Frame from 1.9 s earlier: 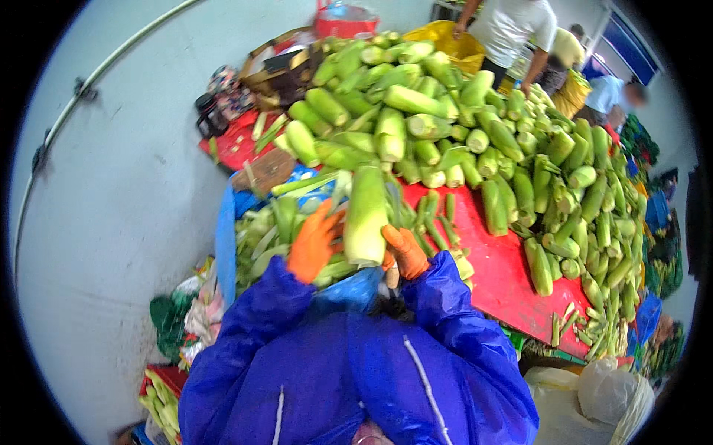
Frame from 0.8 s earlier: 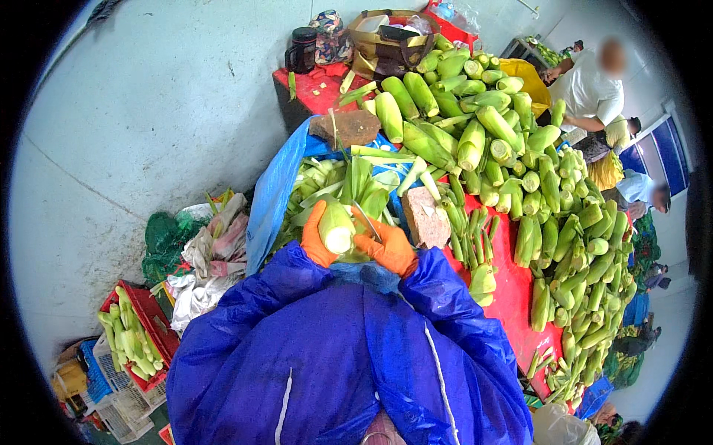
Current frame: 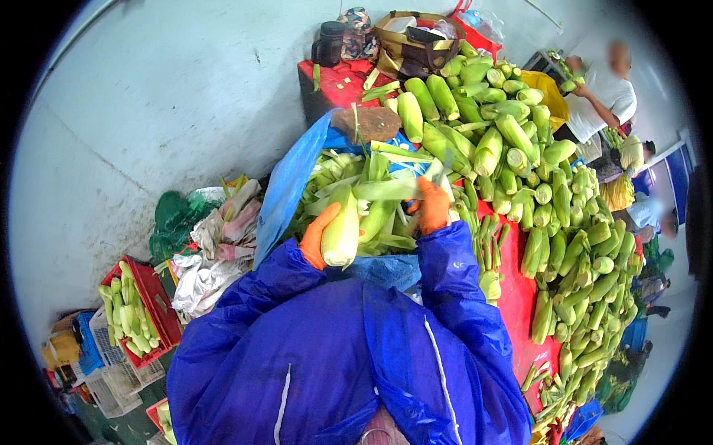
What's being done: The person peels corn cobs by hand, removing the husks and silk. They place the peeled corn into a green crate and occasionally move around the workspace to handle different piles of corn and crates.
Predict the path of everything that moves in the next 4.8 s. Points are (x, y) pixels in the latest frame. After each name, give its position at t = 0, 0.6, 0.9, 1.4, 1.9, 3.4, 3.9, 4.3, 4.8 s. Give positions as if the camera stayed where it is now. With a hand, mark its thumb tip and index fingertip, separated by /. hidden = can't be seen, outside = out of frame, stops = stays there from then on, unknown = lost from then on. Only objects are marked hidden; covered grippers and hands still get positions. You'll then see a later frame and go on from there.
corn cob with pale inner husk: (341, 227) (335, 227) (333, 227) (334, 229) (325, 222) (340, 216) (294, 191) (343, 181) (375, 203)
small knife with wooden handle: (430, 184) (345, 227) (379, 202) (349, 228) (421, 190) (411, 188) (406, 180) hidden hidden
left hand: (331, 202)/(355, 210) (329, 199)/(350, 197) (327, 202)/(342, 201) (329, 204)/(344, 201) (312, 203)/(342, 203) (335, 200)/(344, 192) (285, 174)/(292, 165) (343, 199)/(340, 157) (336, 207)/(344, 196)
right hand: (421, 177)/(413, 188) (349, 237)/(359, 234) (373, 215)/(379, 217) (348, 238)/(358, 239) (403, 183)/(397, 193) (398, 206)/(387, 206) (394, 193)/(395, 195) (343, 193)/(369, 161) (408, 208)/(409, 197)

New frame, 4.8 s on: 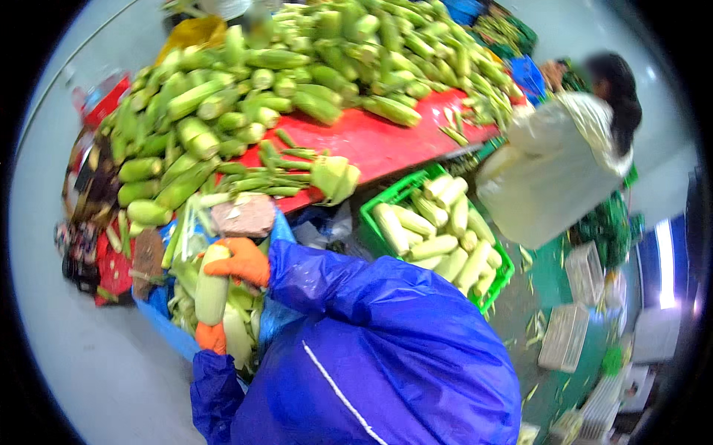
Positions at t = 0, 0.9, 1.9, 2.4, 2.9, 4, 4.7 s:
corn cob with pale inner husk: (213, 285) (426, 238) hidden hidden hidden hidden hidden
corn cob with yellow kernels: (315, 107) (315, 107) (315, 107) (313, 111) (223, 230) (220, 293) (214, 303)
small knife with wooden handle: hidden hidden (361, 135) (313, 157) (252, 189) (228, 291) (236, 259)
left hand: (218, 315)/(210, 303) (210, 309)/(200, 294) (220, 309)/(203, 301) (206, 318)/(187, 311) (197, 231)/(214, 207) (198, 283)/(212, 266) (193, 305)/(206, 277)
right hand: (210, 271)/(206, 260) (454, 229)/(448, 244) (345, 148)/(346, 150) (316, 129)/(332, 128) (248, 204)/(247, 214) (235, 297)/(204, 283) (204, 257)/(219, 265)

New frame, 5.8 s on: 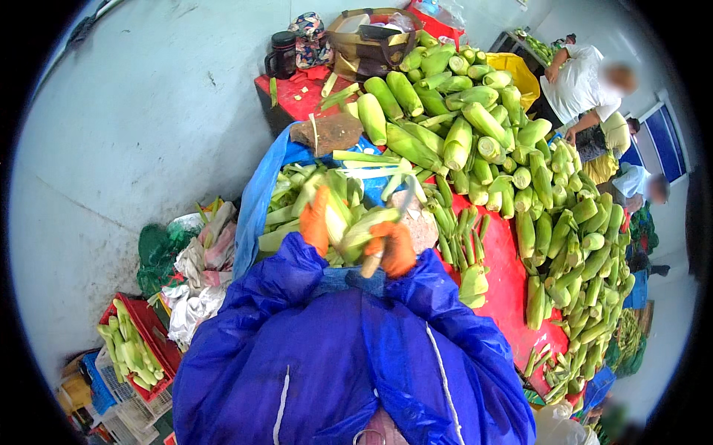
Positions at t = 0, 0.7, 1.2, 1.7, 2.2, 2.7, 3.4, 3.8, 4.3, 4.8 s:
corn cob with yellow kernels: (329, 214) (346, 214) (345, 211) (301, 189) (318, 207) (349, 216) (383, 217) (370, 226) (361, 226) (330, 200)
small knife with wooden handle: (399, 214) (377, 199) (399, 196) (439, 202) (437, 199) (428, 200) (414, 201) (398, 208) (406, 204) (374, 238)
left hand: (318, 192)/(330, 192) (356, 213)/(354, 185) (351, 209)/(352, 182) (290, 172)/(309, 162) (289, 190)/(333, 188) (322, 198)/(355, 193) (353, 249)/(352, 210) (362, 225)/(353, 195) (360, 219)/(364, 203) (310, 180)/(345, 183)
right hand: (381, 228)/(375, 227) (358, 220)/(359, 214) (379, 212)/(370, 211) (417, 198)/(407, 205) (418, 199)/(403, 204) (355, 227)/(367, 198) (387, 203)/(390, 210) (372, 206)/(376, 209) (371, 206)/(371, 199) (361, 260)/(360, 267)

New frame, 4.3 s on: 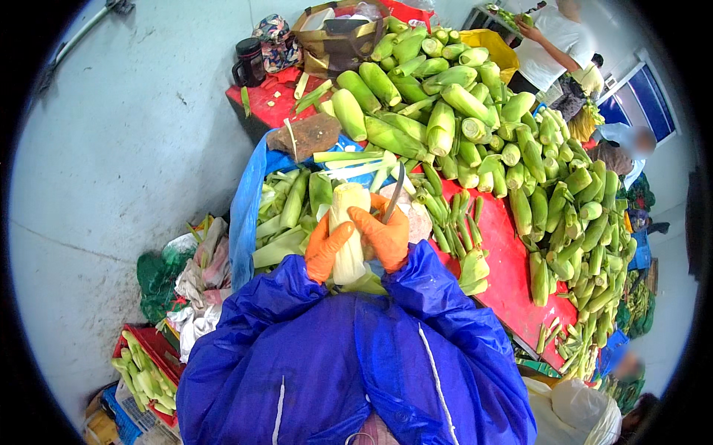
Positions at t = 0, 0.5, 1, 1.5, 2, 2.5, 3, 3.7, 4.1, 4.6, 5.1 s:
corn cob with yellow kernels: (349, 231) (315, 208) (356, 242) (384, 285) (355, 315) (294, 318) (186, 321) (132, 398) hidden hidden hidden
small knife with wooden handle: (392, 202) (364, 241) (400, 229) (378, 316) (365, 307) (351, 298) (283, 277) (278, 279) (306, 321) (364, 338) (410, 348)
left hand: (347, 224)/(350, 206) (292, 190)/(328, 187) (365, 241)/(373, 222) (380, 290)/(392, 269) (363, 327)/(363, 284) (300, 328)/(304, 286) (168, 309)/(180, 291) (155, 305)/(162, 299) (202, 267)/(212, 253) (329, 240)/(337, 227) (452, 302)/(459, 300)
right hand: (357, 210)/(356, 202) (354, 266)/(355, 272) (385, 235)/(395, 206) (374, 304)/(380, 289) (371, 347)/(372, 324) (315, 311)/(310, 287) (263, 285)/(260, 272) (269, 296)/(266, 290) (307, 314)/(290, 308) (503, 311)/(499, 306) (405, 357)/(410, 346)

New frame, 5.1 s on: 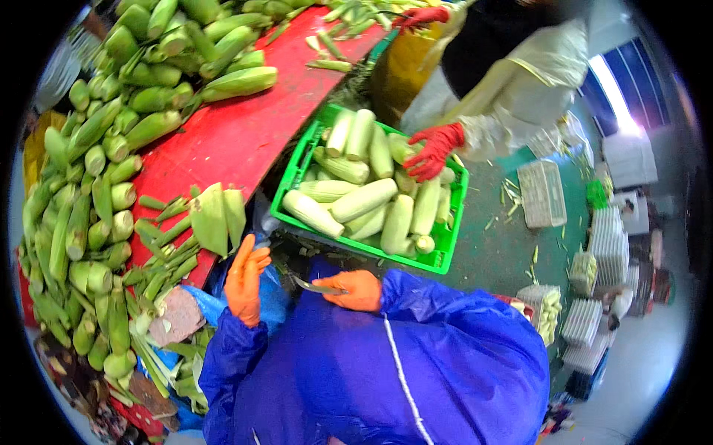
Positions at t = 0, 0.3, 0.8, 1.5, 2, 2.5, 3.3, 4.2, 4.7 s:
small knife with wooden handle: (317, 288) (380, 290) (425, 303) (396, 312) (401, 307) (409, 306) (410, 357) (470, 343) (474, 364)
green plastic crate of peeled corn: (371, 189) (371, 189) (377, 191) (355, 204) (362, 204) (362, 200) (420, 195) (460, 233) (486, 259)
left hand: (249, 260)/(250, 239) (304, 222)/(304, 208) (283, 176)/(271, 173) (285, 161)/(283, 164) (288, 157)/(282, 164) (285, 154)/(279, 164) (354, 193)/(348, 200) (411, 232)/(408, 235) (448, 284)/(447, 276)
right hand: (328, 298)/(317, 284) (379, 306)/(373, 290) (419, 312)/(416, 301) (386, 320)/(385, 314) (388, 315)/(386, 311) (399, 312)/(395, 307) (410, 367)/(405, 362) (468, 344)/(460, 341) (472, 366)/(465, 363)

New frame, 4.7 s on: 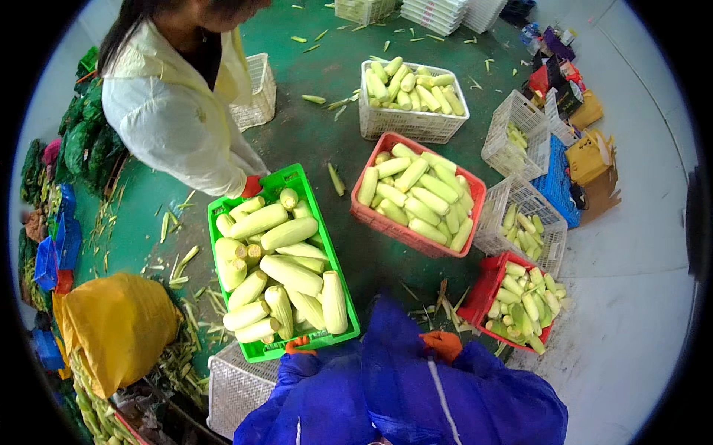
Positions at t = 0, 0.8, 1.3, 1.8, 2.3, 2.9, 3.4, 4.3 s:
green plastic crate of peeled corn: (282, 264) (317, 258) (314, 242) (314, 242) (314, 242) (314, 242) (314, 242) hidden
left hand: (307, 345)/(298, 345) (326, 329)/(332, 329) (303, 332)/(310, 332) (258, 363)/(262, 361) (250, 350)/(247, 349) (208, 324)/(207, 324) (166, 256)/(167, 258) (137, 202)/(141, 205)
right hand: (424, 342)/(419, 342) (449, 343)/(449, 348) (423, 363)/(422, 363) (382, 341)/(375, 338) (323, 343)/(313, 330) (254, 310)/(249, 299) (215, 212)/(218, 214) (166, 125)/(174, 132)

